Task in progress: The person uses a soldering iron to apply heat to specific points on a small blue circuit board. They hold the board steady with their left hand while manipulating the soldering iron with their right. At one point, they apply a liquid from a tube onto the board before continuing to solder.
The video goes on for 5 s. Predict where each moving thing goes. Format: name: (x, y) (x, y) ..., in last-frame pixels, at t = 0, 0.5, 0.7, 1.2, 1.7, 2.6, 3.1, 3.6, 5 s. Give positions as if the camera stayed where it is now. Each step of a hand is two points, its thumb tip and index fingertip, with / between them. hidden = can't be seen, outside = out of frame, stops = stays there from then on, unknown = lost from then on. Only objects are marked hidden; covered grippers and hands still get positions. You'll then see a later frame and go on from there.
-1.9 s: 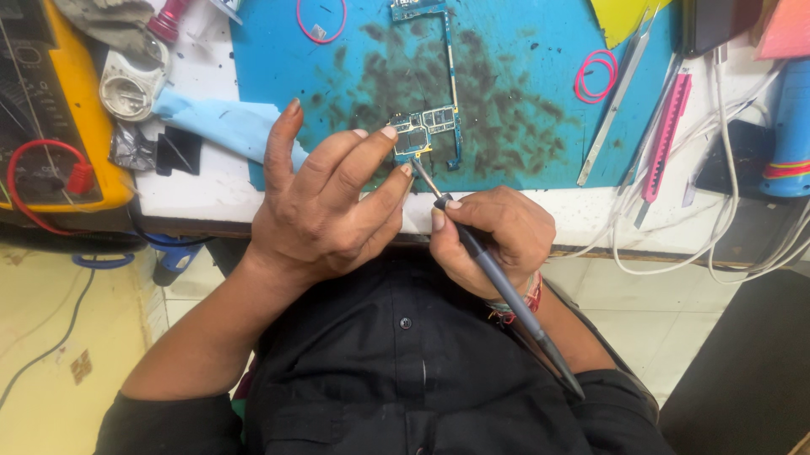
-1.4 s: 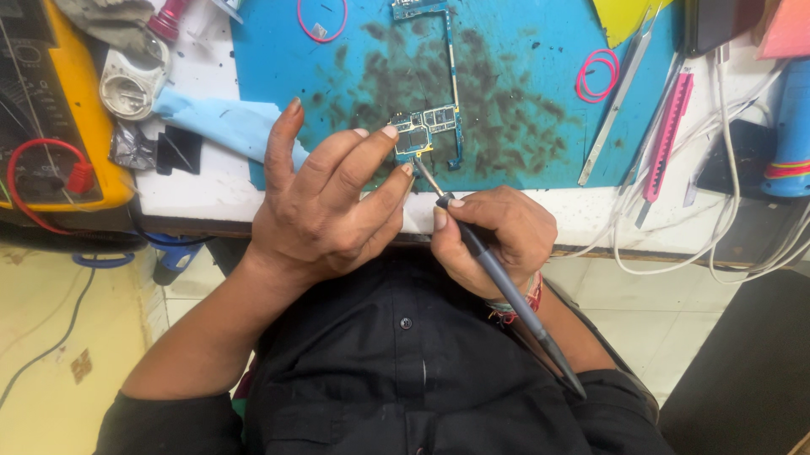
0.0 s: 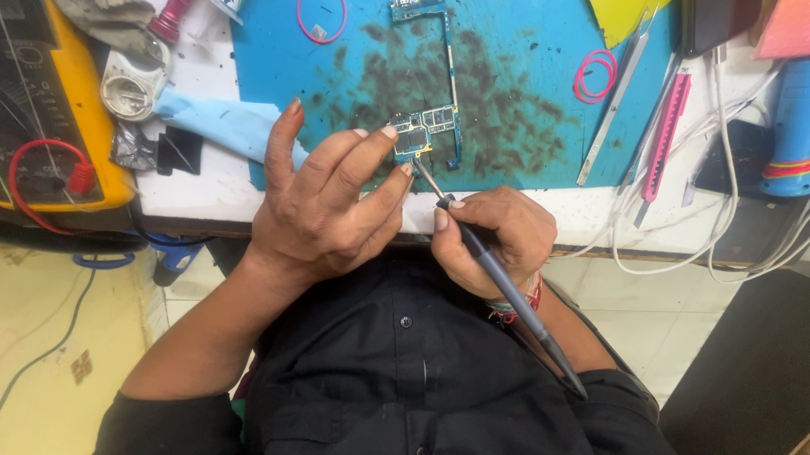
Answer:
grey soldering iron: (492, 267) (494, 267) (493, 268) (494, 269) (495, 269) (522, 272) (525, 288) (526, 283) (509, 252)
small blue circuit board: (423, 126) (423, 126) (423, 125) (423, 126) (423, 125) (417, 141) (399, 155) (415, 157) (414, 175)
left hand: (397, 192)/(398, 175) (398, 192)/(397, 174) (397, 192)/(396, 175) (398, 193)/(397, 174) (398, 191)/(397, 174) (405, 205)/(396, 148) (407, 192)/(388, 104) (405, 197)/(411, 158) (406, 196)/(397, 162)
right hand: (442, 209)/(460, 206) (443, 209)/(460, 208) (442, 211)/(459, 209) (443, 211)/(460, 211) (444, 210)/(461, 212) (498, 231)/(522, 216) (509, 248)/(533, 229) (502, 235)/(529, 221) (454, 201)/(476, 197)

